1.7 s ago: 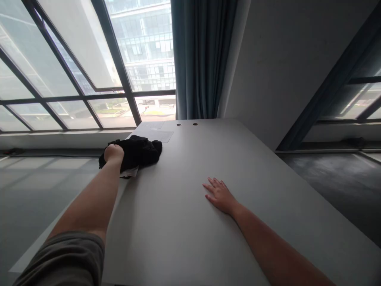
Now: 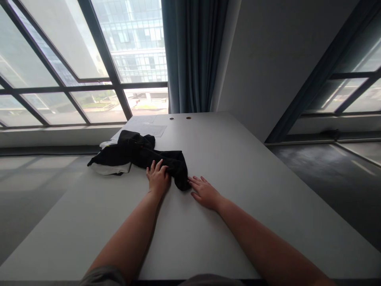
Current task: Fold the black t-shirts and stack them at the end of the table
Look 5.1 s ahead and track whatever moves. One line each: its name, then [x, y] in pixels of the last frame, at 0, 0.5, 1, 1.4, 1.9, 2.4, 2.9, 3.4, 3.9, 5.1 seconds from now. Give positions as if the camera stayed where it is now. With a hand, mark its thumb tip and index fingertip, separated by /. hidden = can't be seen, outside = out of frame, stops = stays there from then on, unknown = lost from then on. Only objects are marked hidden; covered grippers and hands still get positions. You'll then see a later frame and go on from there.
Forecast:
black t-shirt with pink lettering: [156, 159] [159, 163] [161, 163] [161, 164] [162, 163] [176, 161] [186, 161] [190, 162] [188, 162] [192, 172]
left hand: [167, 172]/[169, 168] [166, 180]/[167, 182] [176, 181]/[176, 176] [181, 186]/[181, 184] [179, 181]/[179, 179] [183, 188]/[187, 178] [176, 179]/[178, 168] [177, 175]/[178, 173] [183, 178]/[184, 177] [184, 177]/[185, 169]
right hand: [193, 192]/[187, 181] [195, 192]/[184, 182] [198, 183]/[193, 178] [199, 185]/[193, 179] [195, 193]/[192, 190] [220, 172]/[219, 171] [234, 166]/[233, 159] [207, 183]/[203, 174] [215, 179]/[208, 173] [200, 185]/[196, 183]

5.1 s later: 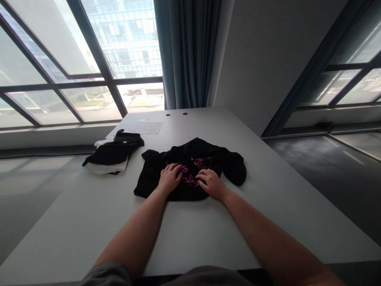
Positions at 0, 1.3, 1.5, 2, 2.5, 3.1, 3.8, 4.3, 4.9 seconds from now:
black t-shirt with pink lettering: [189, 168] [191, 177] [192, 174] [194, 176] [191, 178] [190, 179] [186, 176] stops
left hand: [181, 173]/[182, 166] [197, 191]/[192, 197] [197, 183]/[195, 187] [194, 181]/[193, 174] [178, 170]/[174, 160] [160, 172]/[157, 174] [147, 162]/[142, 158] [156, 167]/[156, 164] [169, 159]/[170, 156]
right hand: [198, 181]/[194, 179] [204, 174]/[202, 176] [204, 173]/[202, 166] [202, 175]/[202, 177] [205, 173]/[206, 178] [215, 165]/[214, 170] [217, 164]/[214, 160] [230, 161]/[231, 156] [222, 162]/[220, 154]

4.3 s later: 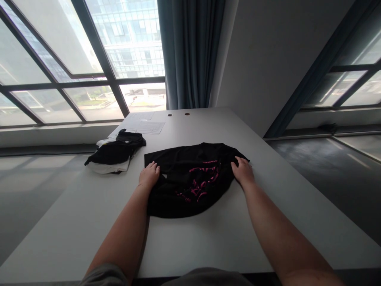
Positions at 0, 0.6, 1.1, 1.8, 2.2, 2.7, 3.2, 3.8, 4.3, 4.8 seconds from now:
left hand: [158, 167]/[158, 164] [171, 159]/[172, 156] [196, 157]/[192, 151] [178, 152]/[173, 148] [172, 152]/[166, 149] [168, 154]/[163, 149] [168, 158]/[167, 153] [169, 159]/[168, 153] [171, 169]/[175, 164] [189, 146]/[188, 142]
right hand: [232, 162]/[234, 157] [224, 163]/[222, 155] [217, 167]/[216, 160] [214, 160]/[211, 155] [208, 159]/[209, 154] [214, 151]/[211, 149] [260, 157]/[263, 153] [226, 168]/[225, 161] [232, 170]/[228, 163] [205, 149]/[206, 145]

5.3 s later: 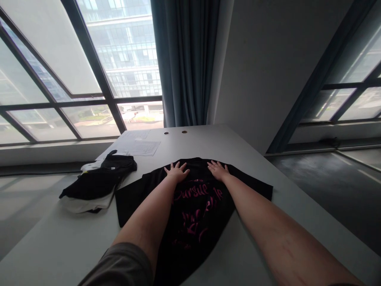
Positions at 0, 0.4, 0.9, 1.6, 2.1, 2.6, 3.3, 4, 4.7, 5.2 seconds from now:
left hand: [190, 170]/[186, 163] [188, 169]/[186, 162] [183, 170]/[183, 168] [180, 166]/[177, 161] [181, 166]/[179, 161] [184, 167]/[181, 161] [184, 170]/[184, 168] [193, 174]/[192, 167] [186, 164]/[184, 161] [185, 164]/[182, 158]
right hand: [208, 166]/[207, 162] [214, 162]/[210, 159] [213, 164]/[209, 162] [211, 169]/[209, 163] [195, 164]/[198, 158] [194, 167]/[193, 161] [193, 172]/[188, 167] [199, 164]/[199, 157] [198, 164]/[198, 162] [200, 162]/[200, 157]

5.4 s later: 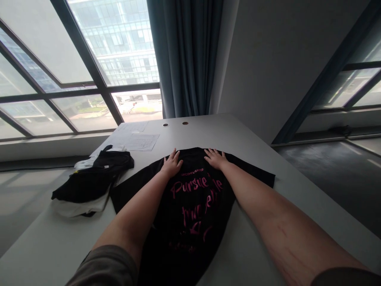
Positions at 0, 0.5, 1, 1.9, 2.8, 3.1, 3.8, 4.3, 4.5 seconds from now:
black t-shirt with pink lettering: [190, 203] [189, 204] [188, 205] [187, 208] [193, 207] [194, 209] [194, 211] [195, 216] [195, 217]
left hand: [182, 161]/[180, 152] [171, 165]/[170, 157] [155, 174]/[152, 165] [136, 210]/[141, 198] [131, 198]/[136, 187] [134, 199]/[142, 186] [166, 219]/[172, 220] [167, 218]/[171, 219] [169, 216]/[172, 212]
right hand: [205, 157]/[205, 151] [219, 156]/[215, 154] [252, 186]/[251, 176] [270, 172]/[270, 169] [283, 163]/[286, 159] [277, 170]/[274, 164] [227, 202]/[224, 202] [228, 206]/[226, 209] [227, 205]/[228, 209]

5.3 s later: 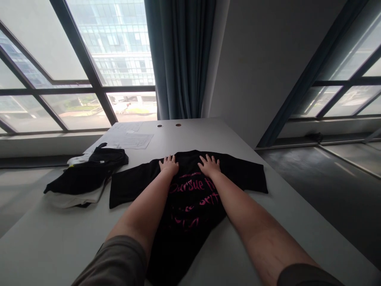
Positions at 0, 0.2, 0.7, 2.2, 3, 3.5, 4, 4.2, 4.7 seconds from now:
left hand: [178, 161]/[175, 155] [178, 160]/[175, 154] [180, 157]/[179, 150] [178, 156]/[175, 151] [176, 157]/[170, 152] [143, 171]/[143, 164] [141, 172]/[142, 165] [143, 171]/[144, 166] [152, 234]/[153, 227]
right hand: [198, 163]/[200, 156] [199, 159]/[202, 154] [200, 157]/[203, 151] [207, 155]/[210, 150] [208, 155]/[210, 150] [208, 156]/[210, 151] [224, 163]/[220, 158] [228, 179]/[223, 176] [199, 236]/[197, 232]

